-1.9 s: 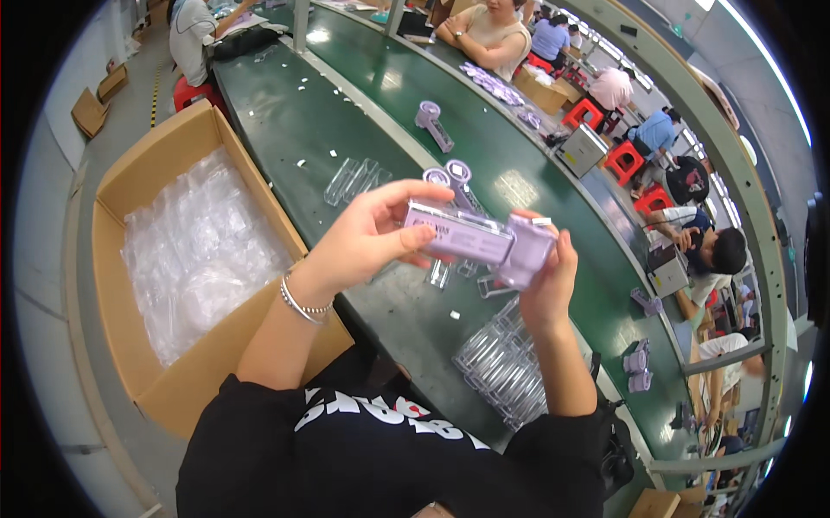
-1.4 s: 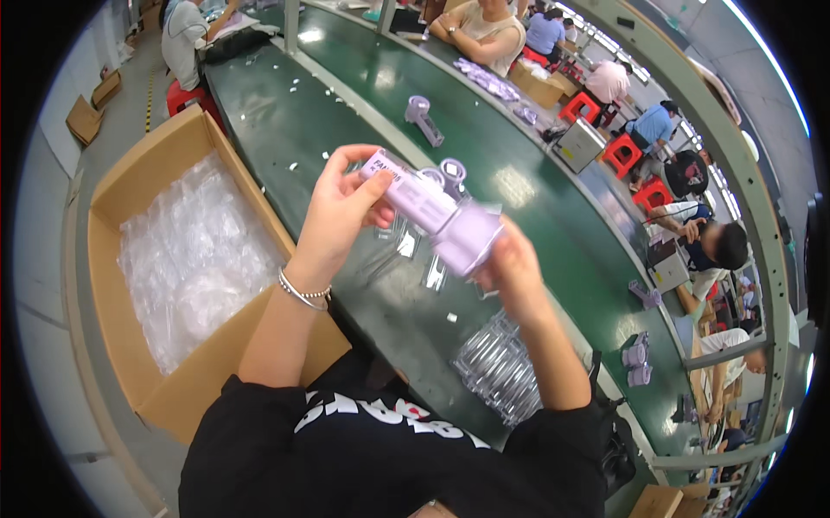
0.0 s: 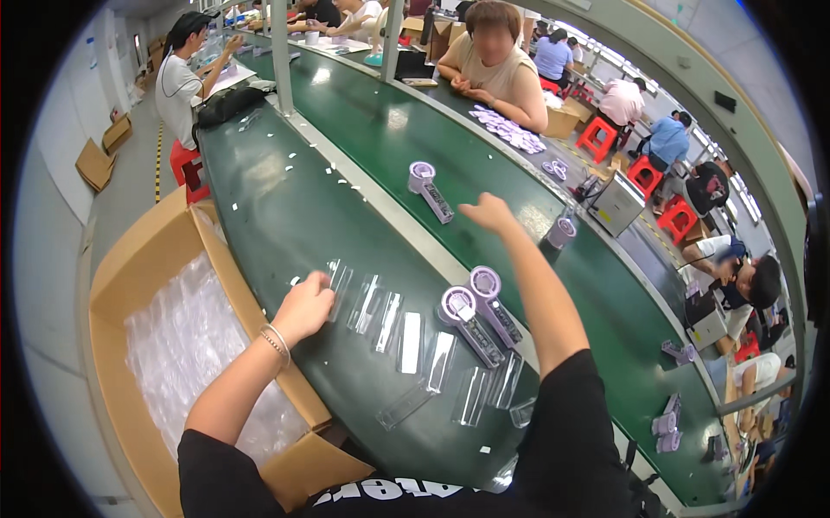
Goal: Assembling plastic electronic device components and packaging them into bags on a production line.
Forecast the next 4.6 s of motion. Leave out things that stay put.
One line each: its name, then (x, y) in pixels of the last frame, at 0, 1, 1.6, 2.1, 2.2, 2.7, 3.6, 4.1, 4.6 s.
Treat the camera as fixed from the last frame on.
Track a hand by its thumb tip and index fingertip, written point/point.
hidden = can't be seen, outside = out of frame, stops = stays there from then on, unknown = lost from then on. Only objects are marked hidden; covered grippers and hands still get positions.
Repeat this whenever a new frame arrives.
purple handheld fan: (428, 189) (642, 330) (596, 438) (618, 511) (626, 509) outside (505, 513) (479, 512) outside
clear plastic cover: (336, 287) (532, 407) (522, 476) (521, 499) (522, 495) (486, 500) (474, 504) (447, 490) (461, 458)
left hand: (328, 295)/(330, 284) (525, 413)/(539, 355) (535, 477)/(528, 442) (524, 490)/(534, 472) (524, 492)/(534, 473) (508, 492)/(512, 468) (494, 505)/(493, 471) (471, 489)/(463, 459) (424, 419)/(428, 412)
right hand: (464, 210)/(485, 205) (577, 364)/(590, 322) (550, 483)/(565, 437) (554, 515)/(572, 473) (560, 513)/(589, 468) outside/(535, 483) (543, 460)/(507, 454) (534, 466)/(476, 431) outside/(517, 451)

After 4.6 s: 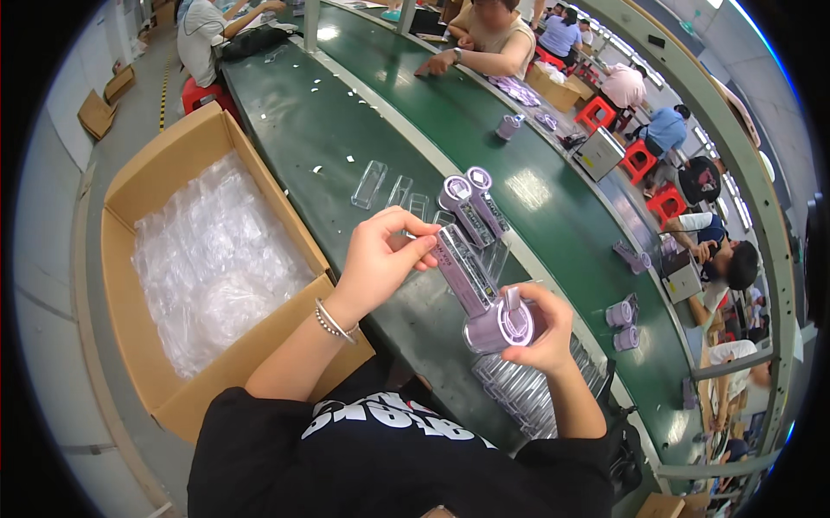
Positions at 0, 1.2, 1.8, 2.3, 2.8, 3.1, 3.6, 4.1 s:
purple handheld fan: (482, 298) (524, 153) stops
purple handheld fan: (484, 194) (482, 186) (480, 184) (507, 118) (440, 143) (447, 183) stops
clear plastic cover: (370, 184) (383, 155) (395, 162) (417, 174) (417, 172) (423, 194) stops
left hand: (432, 237)/(436, 232) (385, 172)/(382, 160) (406, 181)/(392, 165) (422, 191)/(413, 168) (433, 191)/(422, 165) (438, 212)/(436, 189) (440, 208)/(434, 210) (443, 208)/(437, 210)
right hand: (500, 355)/(509, 290) (481, 186)/(477, 163) (472, 182)/(480, 155) (509, 126)/(530, 104) (476, 152)/(494, 106) (466, 145)/(446, 155) (456, 149)/(442, 164) (455, 148)/(443, 164)

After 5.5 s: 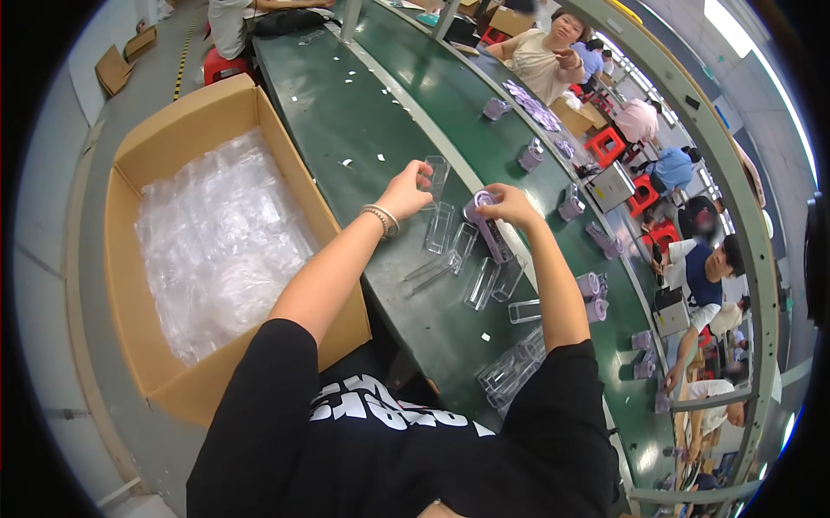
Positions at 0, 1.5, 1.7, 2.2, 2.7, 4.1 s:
purple handheld fan: (488, 220) (465, 190) (474, 195) (473, 190) (469, 208) (511, 128)
purple handheld fan: (590, 284) (590, 284) (590, 284) (590, 284) (590, 284) (555, 243)
clear plastic cover: (433, 177) (451, 200) (458, 203) (456, 193) (443, 207) hidden
clear plastic cover: (440, 227) (440, 227) (440, 227) (440, 227) (440, 227) (442, 203)
left hand: (425, 197)/(425, 174) (460, 223)/(448, 204) (471, 224)/(461, 215) (475, 218)/(466, 210) (452, 185)/(458, 199) (426, 216)/(422, 206)
right hand: (479, 210)/(486, 187) (485, 165)/(474, 181) (483, 172)/(478, 186) (485, 171)/(477, 179) (486, 196)/(476, 177) (541, 243)/(555, 227)

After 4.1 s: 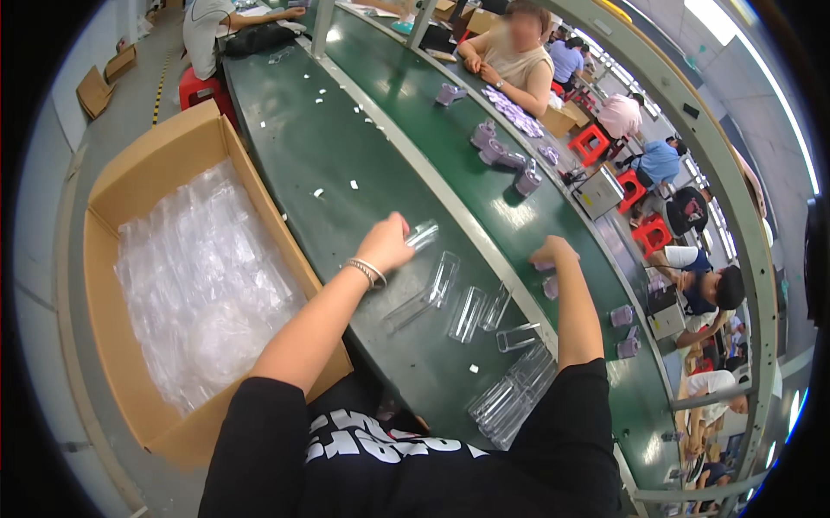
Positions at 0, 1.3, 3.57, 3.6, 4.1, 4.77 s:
purple handheld fan: (545, 260) (521, 203) (496, 156) stops
purple handheld fan: (551, 286) (551, 286) (551, 286) (551, 286) (526, 231) (493, 209)
clear plastic cover: (421, 236) (438, 236) hidden hidden hidden hidden
clear plastic cover: (409, 311) (409, 311) (420, 264) (426, 242) (418, 190) (431, 204)
left hand: (407, 247)/(401, 235) (450, 240)/(456, 214) (434, 286)/(431, 278) (430, 262)/(434, 252) (405, 187)/(402, 177) (416, 185)/(420, 202)
right hand: (530, 261)/(544, 241) (571, 175)/(542, 185) (504, 208)/(533, 193) (502, 209)/(532, 190) (514, 228)/(548, 223) (559, 235)/(564, 181)

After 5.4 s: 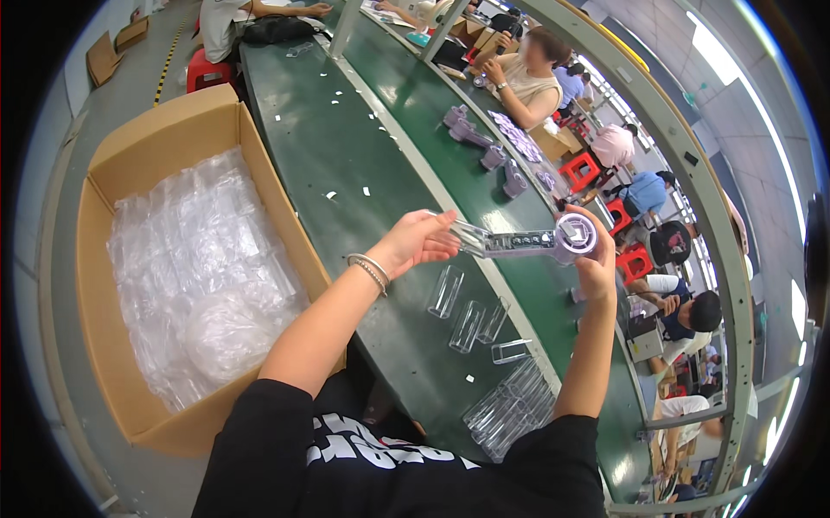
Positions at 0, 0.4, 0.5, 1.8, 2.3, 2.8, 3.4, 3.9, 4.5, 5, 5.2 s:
purple handheld fan: (547, 240) (560, 247) (559, 242) (479, 231) (468, 237) (468, 239) (489, 264) (512, 247) (512, 197) stops
purple handheld fan: (578, 293) (578, 293) (578, 293) (578, 293) (578, 293) (578, 293) (578, 293) (578, 293) (578, 293) (563, 229) (562, 235)
clear plastic cover: (463, 237) (474, 255) (473, 250) (459, 232) (450, 236) (446, 240) (473, 234) (513, 230) (518, 187) stops
clear plastic cover: (445, 291) (445, 291) (445, 291) (445, 291) (445, 291) (445, 291) (445, 291) (448, 290) (446, 290) (443, 213) (443, 213)
left hand: (450, 207)/(447, 227) (467, 231)/(456, 254) (466, 227)/(454, 251) (468, 249)/(460, 242) (455, 256)/(443, 244) (458, 254)/(445, 248) (440, 221)/(443, 214) (457, 282)/(446, 252) (440, 309)/(454, 276) (416, 216)/(431, 226) (420, 210)/(430, 223)
right hand: (578, 258)/(569, 208) (594, 256)/(577, 208) (594, 249)/(578, 204) (497, 206)/(487, 212) (484, 218)/(475, 220) (489, 219)/(478, 220) (497, 279)/(504, 255) (500, 239)/(509, 247) (539, 247)/(561, 235) (545, 238)/(564, 235) (550, 236)/(568, 231)

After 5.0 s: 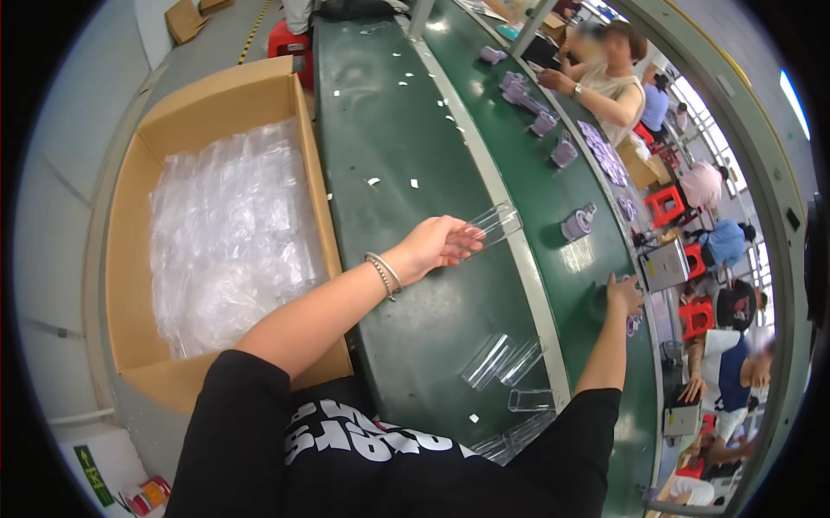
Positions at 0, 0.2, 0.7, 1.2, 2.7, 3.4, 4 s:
purple handheld fan: (626, 284) (623, 292) hidden outside (608, 337) (608, 333) (562, 296)
clear plastic cover: (490, 227) (489, 227) (508, 297) (502, 291) (532, 317) (530, 320) (529, 307)
left hand: (462, 223)/(479, 238) (467, 217)/(478, 234) (503, 303)/(510, 284) (503, 304)/(511, 281) (522, 331)/(531, 319) stops
right hand: (612, 276)/(634, 278) (618, 275)/(639, 274) (629, 319)/(635, 270) (659, 330)/(650, 263) (632, 371)/(638, 338) (638, 350)/(638, 318) (569, 316)/(574, 305)

